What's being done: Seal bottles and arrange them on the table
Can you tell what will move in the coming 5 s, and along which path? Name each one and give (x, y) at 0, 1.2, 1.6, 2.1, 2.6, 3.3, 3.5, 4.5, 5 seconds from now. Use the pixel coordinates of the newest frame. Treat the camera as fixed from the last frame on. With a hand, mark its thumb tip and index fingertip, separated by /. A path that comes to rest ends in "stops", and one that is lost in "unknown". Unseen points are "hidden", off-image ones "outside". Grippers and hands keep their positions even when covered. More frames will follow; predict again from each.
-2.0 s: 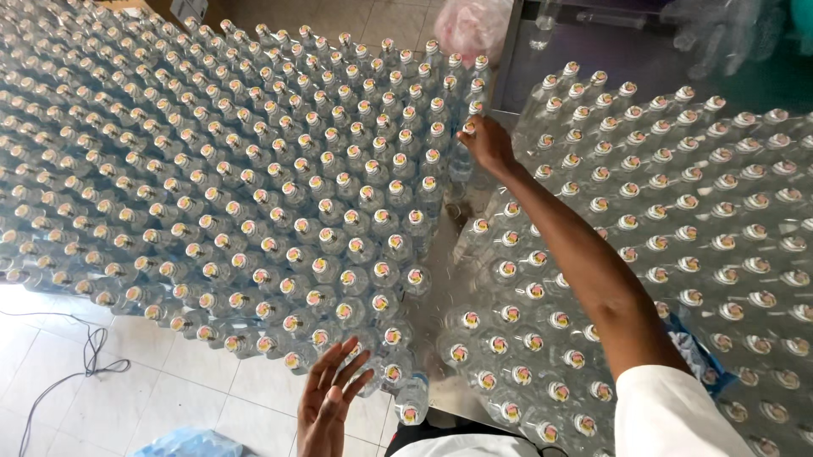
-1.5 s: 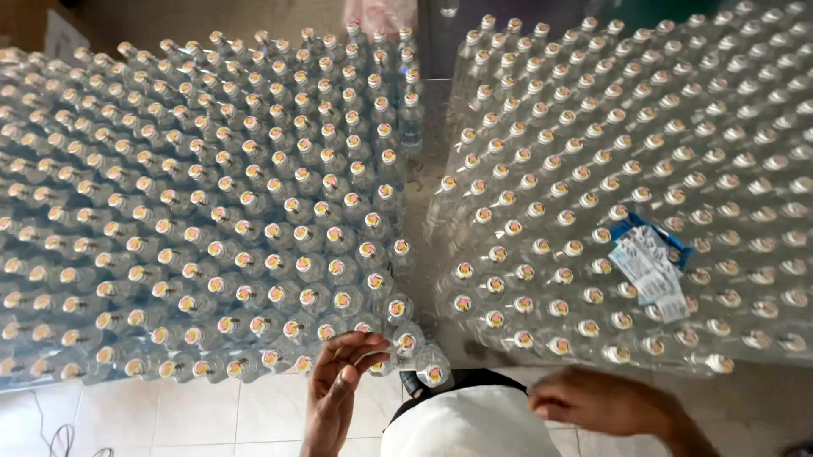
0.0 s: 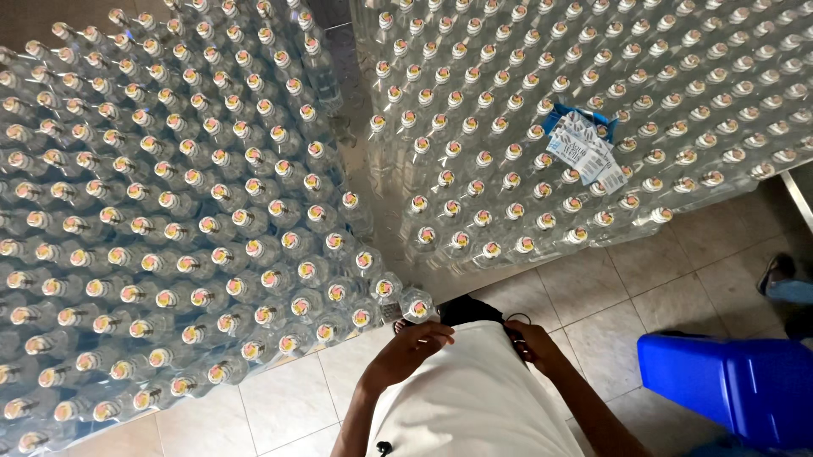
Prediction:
black smartphone: (517, 340) (544, 349) (546, 345) (550, 347) (549, 346) (564, 365) (545, 367) hidden hidden
left hand: (440, 340)/(453, 336) (500, 324)/(502, 321) (518, 302)/(523, 317) (521, 320)/(525, 333) (518, 314)/(526, 329) (492, 345)/(501, 353) (497, 378)/(500, 384) (497, 354)/(519, 350) (564, 253)/(581, 253)
right hand: (504, 323)/(504, 327) (580, 344)/(574, 346) (594, 344)/(588, 344) (580, 344)/(581, 334) (601, 338)/(585, 332) (608, 368)/(597, 363) (578, 367)/(569, 368) (549, 360)/(543, 363) (568, 175)/(579, 148)

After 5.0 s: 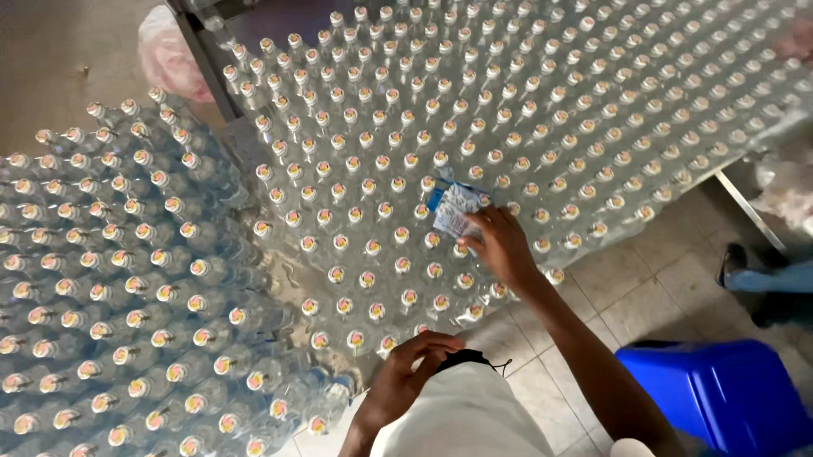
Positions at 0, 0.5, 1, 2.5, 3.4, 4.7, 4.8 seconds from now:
clear capped bottle: hidden hidden (264, 165) (245, 181) (224, 336) (248, 415) (250, 404)
white and blue label sleeve: (457, 218) (475, 236) (461, 253) (245, 380) (242, 338) (198, 362) (205, 365)
left hand: (440, 350)/(460, 345) (429, 284)/(444, 275) (452, 262)/(421, 232) (235, 386)/(221, 386) (224, 347)/(224, 345) (164, 375)/(198, 364) (167, 383)/(206, 357)
right hand: (463, 243)/(466, 217) (469, 224)/(471, 215) (459, 248)/(446, 246) (242, 172)/(244, 155) (220, 311)/(226, 267) (291, 415)/(289, 355) (299, 407)/(291, 358)

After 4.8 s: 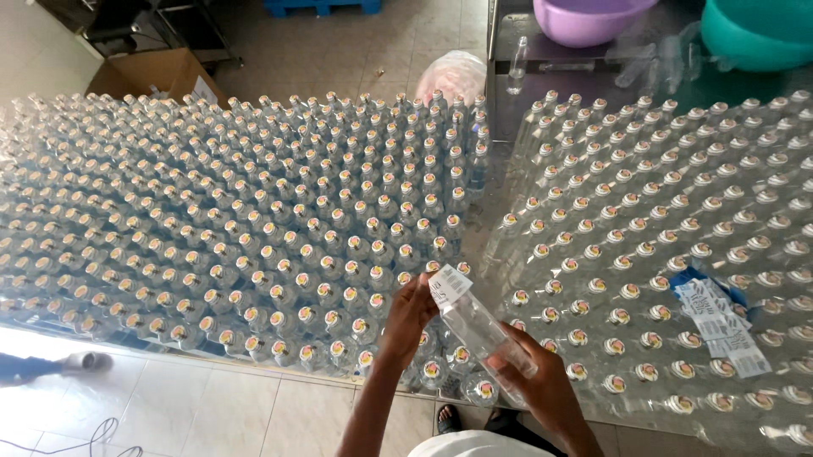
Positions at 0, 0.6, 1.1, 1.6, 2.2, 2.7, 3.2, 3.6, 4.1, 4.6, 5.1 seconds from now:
clear capped bottle: (481, 330) (492, 338) (487, 337) (477, 342) (481, 332) (497, 309) (542, 242) (507, 168) (485, 188) hidden hidden
white and blue label sleeve: (447, 286) (456, 286) (456, 296) (487, 354) (485, 354) (506, 351) (537, 255) (507, 182) (485, 201) hidden hidden
white and blue label sleeve: hidden hidden hidden hidden hidden hidden hidden hidden hidden (709, 317) (705, 296)
left hand: (423, 279)/(446, 281) (431, 286)/(450, 271) (462, 302)/(453, 271) (490, 374)/(490, 335) (476, 286)/(459, 259) (489, 265)/(479, 243) (560, 265)/(504, 201) (448, 238)/(396, 211) (433, 291)/(407, 266) (471, 298)/(460, 276) (501, 306)/(509, 296)
right hand: (494, 364)/(497, 325) (501, 365)/(510, 327) (501, 374)/(511, 333) (506, 383)/(527, 313) (484, 350)/(493, 293) (503, 350)/(507, 301) (529, 253)/(526, 222) (492, 164)/(500, 149) (477, 180)/(480, 167) (714, 308)/(721, 300) (697, 306)/(713, 286)

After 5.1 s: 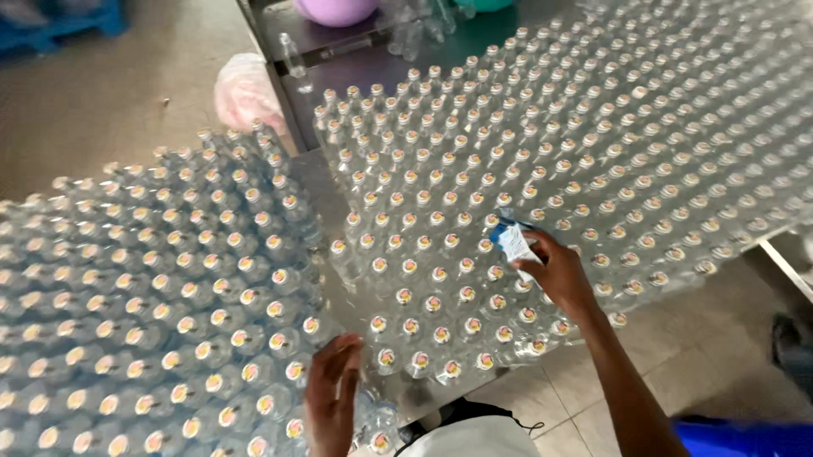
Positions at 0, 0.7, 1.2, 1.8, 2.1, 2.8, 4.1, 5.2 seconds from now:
clear capped bottle: (347, 265) (347, 265) (331, 283) (314, 349) (330, 357) (343, 391) (340, 365) (313, 241)
white and blue label sleeve: (517, 248) (338, 387) (329, 382) (316, 363) (261, 379) (312, 379) (369, 402) (320, 252)
left hand: (352, 363)/(358, 342) (328, 395)/(311, 386) (324, 391)/(315, 394) (321, 371)/(304, 376) (246, 395)/(257, 340) (298, 391)/(299, 397) (315, 337)/(328, 320) (287, 364)/(252, 350)
right hand: (514, 261)/(519, 235) (348, 250)/(351, 230) (331, 289)/(326, 268) (329, 355)/(322, 312) (345, 376)/(336, 349) (359, 427)/(364, 361) (368, 397)/(359, 331) (298, 233)/(298, 217)

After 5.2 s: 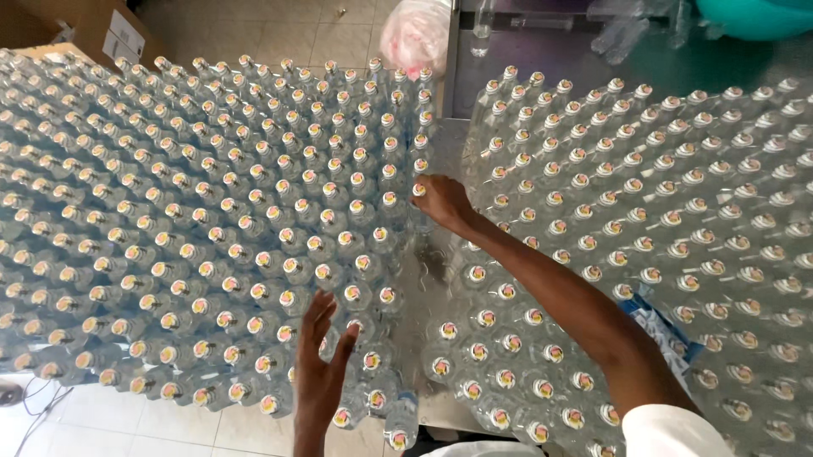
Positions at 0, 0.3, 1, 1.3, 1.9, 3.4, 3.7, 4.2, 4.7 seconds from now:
clear capped bottle: hidden hidden hidden hidden hidden (385, 412) (388, 369) (395, 402) (390, 411)
white and blue label sleeve: hidden hidden (650, 361) (652, 376) outside (385, 393) (366, 352) (328, 347) (337, 347)
left hand: (353, 329)/(330, 296) (364, 324)/(348, 294) (419, 333)/(418, 307) (403, 354)/(401, 320) (441, 418)/(432, 353) (384, 366)/(381, 356) (364, 328)/(369, 320) (334, 325)/(359, 306) (349, 338)/(358, 314)
right hand: (410, 198)/(417, 183) (418, 217)/(424, 180) (646, 382)/(667, 359) (658, 377)/(673, 366) (439, 409)/(421, 388) (405, 348)/(411, 295) (412, 371)/(416, 328) (414, 412)/(434, 354) (415, 420)/(436, 370)

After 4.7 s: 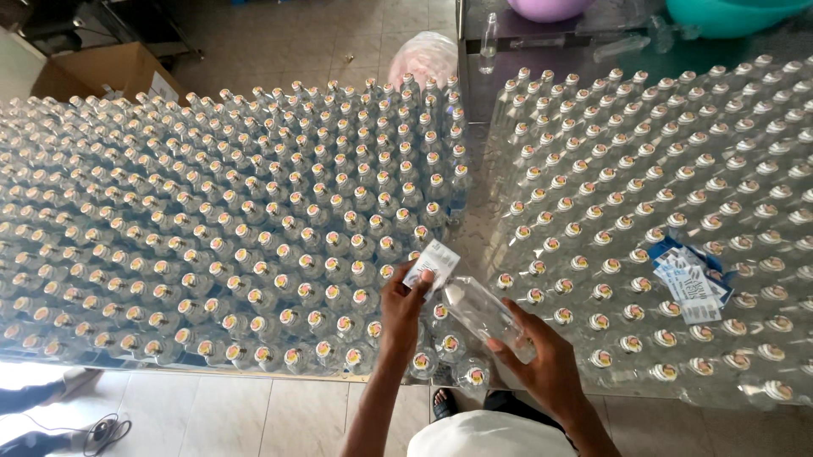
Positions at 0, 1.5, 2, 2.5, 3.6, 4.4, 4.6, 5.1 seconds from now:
clear capped bottle: (483, 315) (464, 304) (532, 298) (470, 218) (452, 214) stops
white and blue label sleeve: (432, 267) (485, 350) (522, 309) (469, 233) (452, 229) stops
white and blue label sleeve: hidden hidden hidden hidden (678, 285) (646, 282) (512, 324) (433, 346)
left hand: (430, 276)/(429, 265) (464, 277)/(476, 272) (548, 326)/(526, 270) (428, 257)/(387, 226) (512, 267)/(500, 244) (513, 324)/(506, 296) (526, 343)/(508, 294) (439, 359)/(424, 340)
right hand: (494, 346)/(506, 302) (476, 357)/(495, 295) (523, 321)/(522, 265) (459, 213)/(465, 196) (678, 297)/(685, 271) (646, 272)/(637, 264) (513, 328)/(500, 322) (503, 208)/(512, 201)

